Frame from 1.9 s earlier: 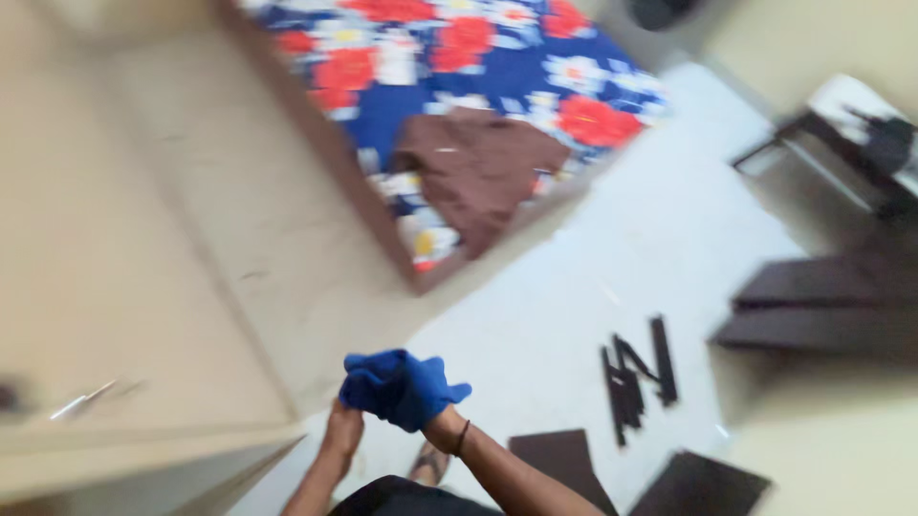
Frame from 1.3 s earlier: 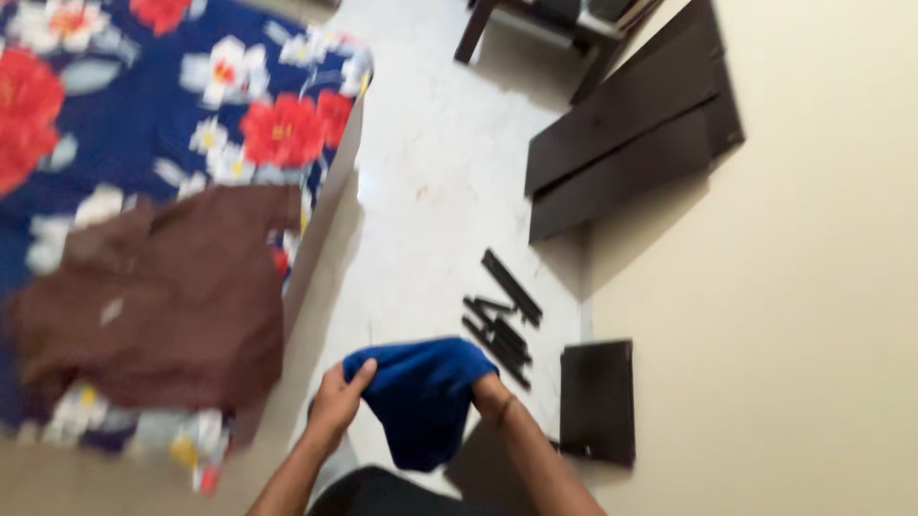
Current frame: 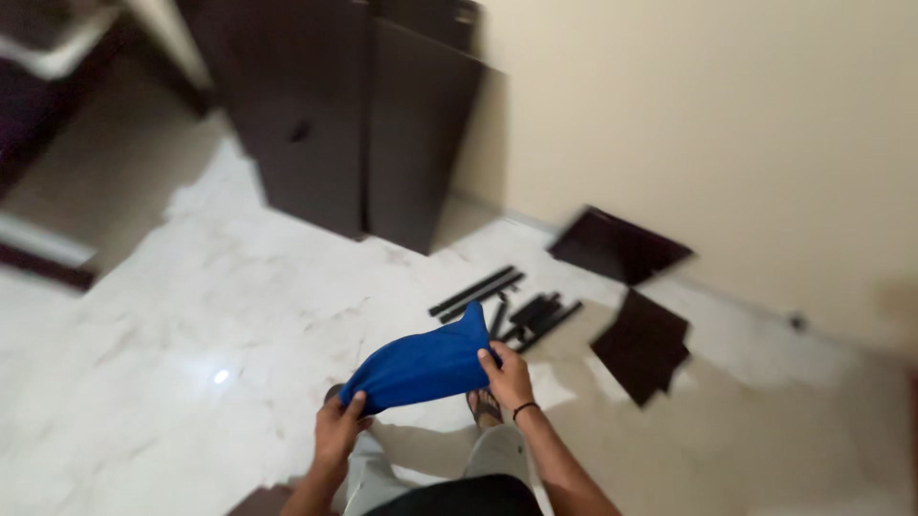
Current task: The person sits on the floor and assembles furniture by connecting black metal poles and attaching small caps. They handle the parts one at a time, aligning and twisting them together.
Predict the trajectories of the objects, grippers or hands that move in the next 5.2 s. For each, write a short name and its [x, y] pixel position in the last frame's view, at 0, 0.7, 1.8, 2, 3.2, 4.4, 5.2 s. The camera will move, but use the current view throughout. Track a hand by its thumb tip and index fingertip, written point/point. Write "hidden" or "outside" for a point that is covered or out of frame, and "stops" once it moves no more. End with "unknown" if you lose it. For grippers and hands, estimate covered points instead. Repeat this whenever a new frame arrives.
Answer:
blue cloth: [420, 365] [439, 445] [433, 497] [435, 495] [457, 389] [466, 371] [466, 371]
long black pole: [482, 298] [482, 298] [482, 298] [482, 298] [482, 298] [503, 332] [588, 505]
long black pole: [472, 290] [472, 290] [472, 290] [472, 290] [472, 290] [476, 328] [555, 505]
small black end cap: hidden [444, 321] [444, 321] [444, 321] [444, 321] [453, 395] outside
left hand: [360, 391]/[364, 394] [409, 454]/[412, 452] [408, 502]/[408, 492] [406, 498]/[403, 490] [442, 393]/[436, 394] [458, 402]/[451, 393] outside
right hand: [479, 353]/[481, 352] [456, 482]/[477, 454] outside/[459, 508] outside/[463, 507] [474, 417]/[480, 410] [474, 404]/[477, 395] outside

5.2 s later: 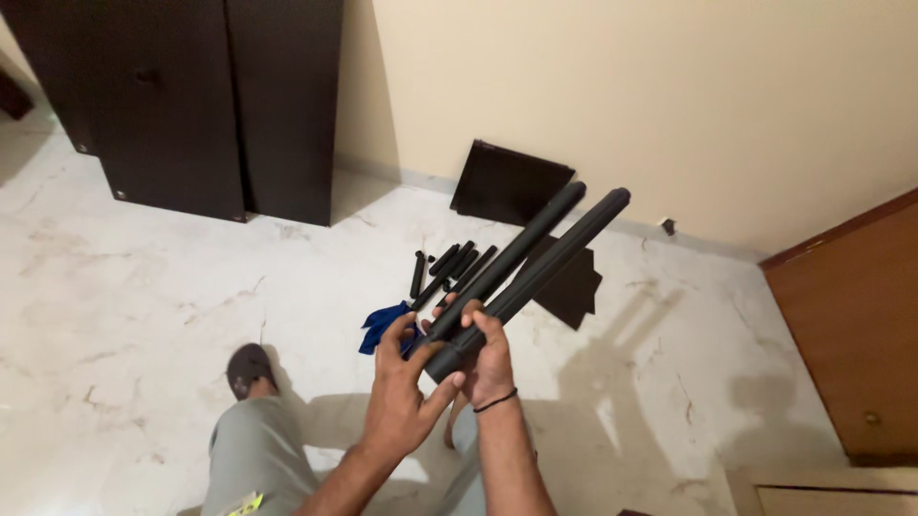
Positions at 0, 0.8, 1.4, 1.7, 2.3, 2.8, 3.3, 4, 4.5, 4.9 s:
long black pole: [536, 277] [567, 268] [562, 275] [547, 270] [358, 310] outside [443, 254] [521, 298] [512, 289] [512, 262]
long black pole: [502, 268] [511, 303] [529, 318] [507, 313] [268, 337] outside outside stops
small black end cap: [442, 365] [428, 406] [417, 418] [426, 436] outside outside [368, 393] [427, 409] stops
left hand: [461, 380]/[441, 342] [449, 414]/[438, 414] [439, 437]/[421, 401] [427, 434]/[414, 413] [308, 456]/[300, 400] outside [371, 409]/[375, 394] [430, 422]/[422, 406] [421, 415]/[434, 409] [429, 407]/[444, 401]
right hand: [480, 312]/[470, 326] [494, 314]/[491, 326] [480, 327]/[478, 333] [468, 350]/[462, 333] [311, 403]/[306, 402] outside [420, 287]/[400, 302] [494, 335]/[471, 336] [490, 336]/[463, 335] [493, 319]/[465, 317]

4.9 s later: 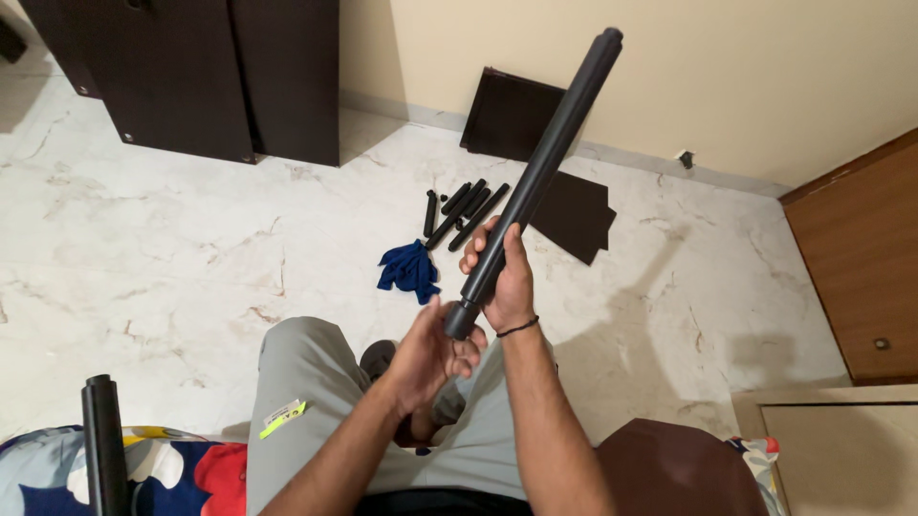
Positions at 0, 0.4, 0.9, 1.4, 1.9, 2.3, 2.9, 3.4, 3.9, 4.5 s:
long black pole: [538, 172] [544, 157] [545, 163] [543, 161] [551, 183] [570, 174] [581, 172] [589, 182] [603, 185] [659, 166]
small black end cap: [459, 321] [459, 316] [457, 325] [458, 334] [460, 343] [458, 335] [457, 325] [457, 330] [467, 331] [464, 347]
left hand: [458, 315]/[471, 313] [466, 311]/[466, 296] [443, 297]/[469, 318] [458, 319]/[468, 330] [460, 331]/[484, 331] [451, 322]/[468, 334] [443, 319]/[456, 308] [441, 316]/[462, 319] [444, 317]/[481, 340] [446, 327]/[487, 335]
right hand: [519, 229]/[490, 230] [519, 224]/[490, 221] [526, 224]/[490, 223] [515, 237]/[485, 229] [508, 217]/[503, 229] [513, 215]/[511, 224] [524, 208]/[519, 217] [533, 212]/[529, 219] [556, 210]/[547, 220] [553, 230]/[547, 230]

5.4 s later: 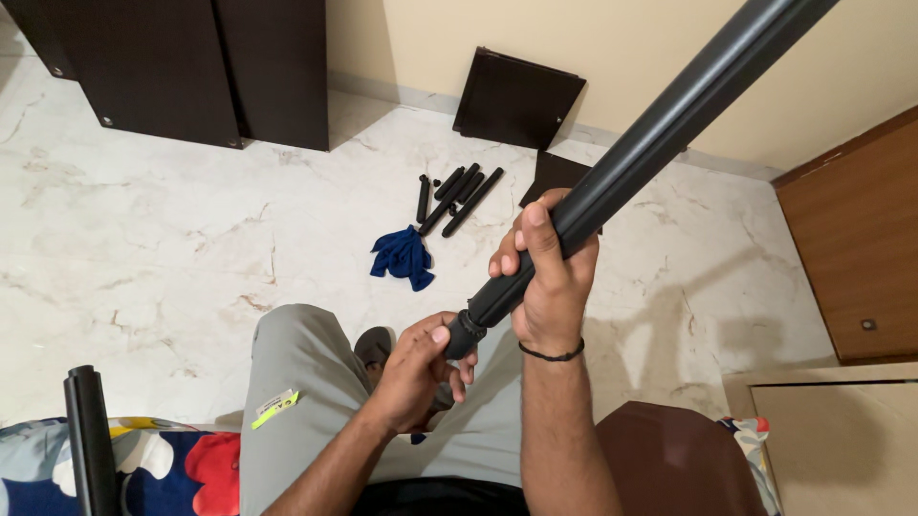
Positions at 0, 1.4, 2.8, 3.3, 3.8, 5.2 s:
long black pole: [631, 162] [598, 181] [447, 275] [449, 286] [447, 310] [450, 257]
small black end cap: [460, 337] [462, 331] [450, 247] [482, 202] [474, 189] [531, 87]
left hand: [443, 325]/[476, 328] [469, 341]/[465, 324] [477, 275]/[461, 228] [452, 327]/[443, 293] [453, 331]/[455, 316] [462, 275]/[464, 258]
right hand: [539, 206]/[537, 209] [557, 203]/[547, 202] [436, 285]/[441, 272] [435, 278]/[455, 267] [487, 194]/[468, 158] [517, 83]/[527, 66]

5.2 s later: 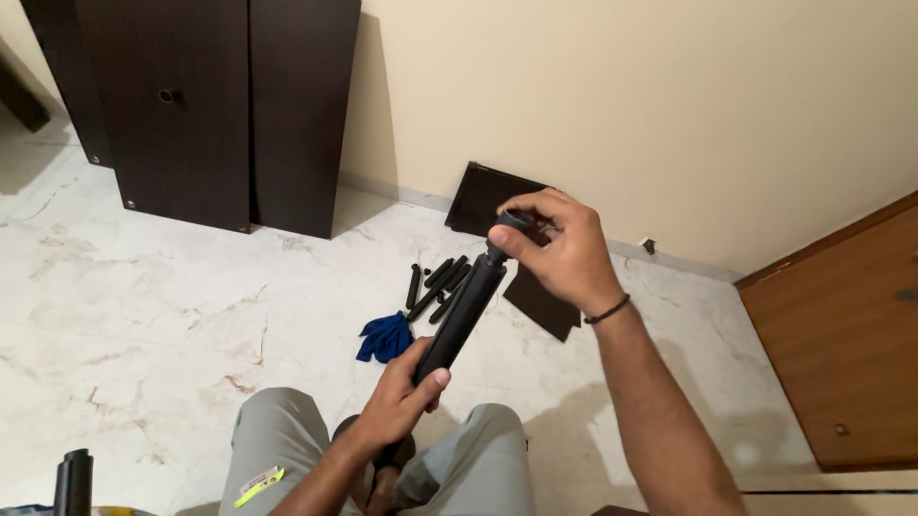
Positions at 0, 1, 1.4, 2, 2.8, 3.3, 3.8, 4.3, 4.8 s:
long black pole: [438, 355] [438, 377] [446, 375] [467, 374] [472, 380] [465, 378] [466, 379] [468, 387] [441, 377]
small black end cap: [506, 234] [513, 227] [518, 229] [549, 225] [554, 221] [546, 220] [546, 223] [553, 223] [561, 253]
left hand: [447, 372]/[449, 356] [417, 374]/[456, 379] [417, 372]/[469, 391] [445, 420]/[453, 386] [454, 420]/[465, 405] [446, 412]/[465, 412] [448, 415]/[463, 408] [448, 425]/[462, 422] [444, 453]/[437, 423]
right hand: [496, 233]/[504, 216] [532, 221]/[514, 181] [539, 222]/[523, 180] [566, 217]/[558, 173] [577, 220]/[571, 172] [564, 218]/[559, 177] [562, 221]/[555, 188] [578, 221]/[568, 189] [600, 244]/[563, 245]

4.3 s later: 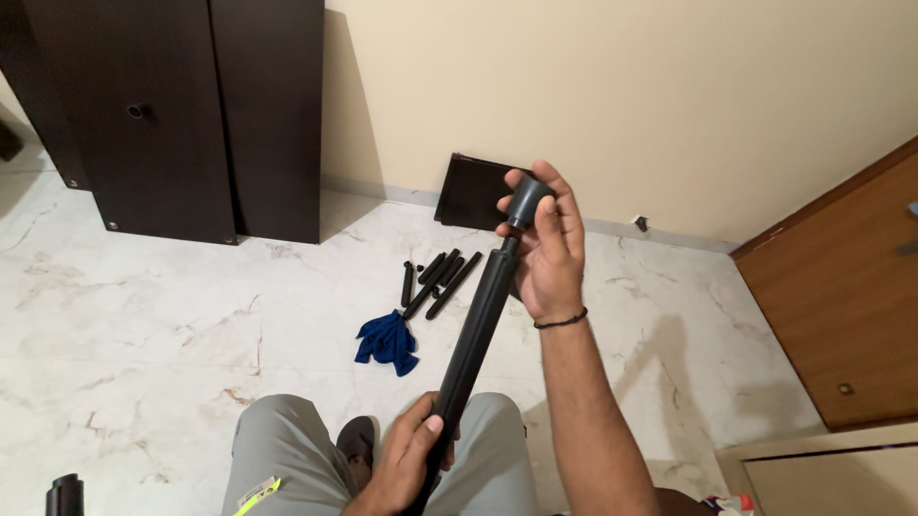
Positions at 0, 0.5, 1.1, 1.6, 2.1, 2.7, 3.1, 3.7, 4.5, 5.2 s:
long black pole: [459, 377] [431, 369] [431, 384] [466, 343] [413, 330] [460, 380] [378, 329] [363, 330] [460, 389] [460, 391]
small black end cap: [528, 202] [539, 233] [546, 271] [511, 300] [476, 328] [452, 349] [455, 337] [442, 358] [538, 246] [533, 247]
left hand: [441, 417]/[456, 413] [439, 445]/[431, 416] [438, 455]/[435, 425] [467, 403]/[468, 351] [428, 371]/[453, 342] [444, 380]/[433, 368] [428, 368]/[424, 353] [443, 371]/[432, 346] [453, 424]/[462, 427] [451, 420]/[465, 412]
right hand: [552, 198]/[540, 166] [579, 220]/[541, 224] [593, 265]/[539, 258] [520, 303]/[500, 296] [467, 345]/[494, 322] [462, 322]/[453, 342] [437, 354]/[456, 316] [452, 345]/[449, 338] [584, 229]/[522, 244] [572, 234]/[514, 246]

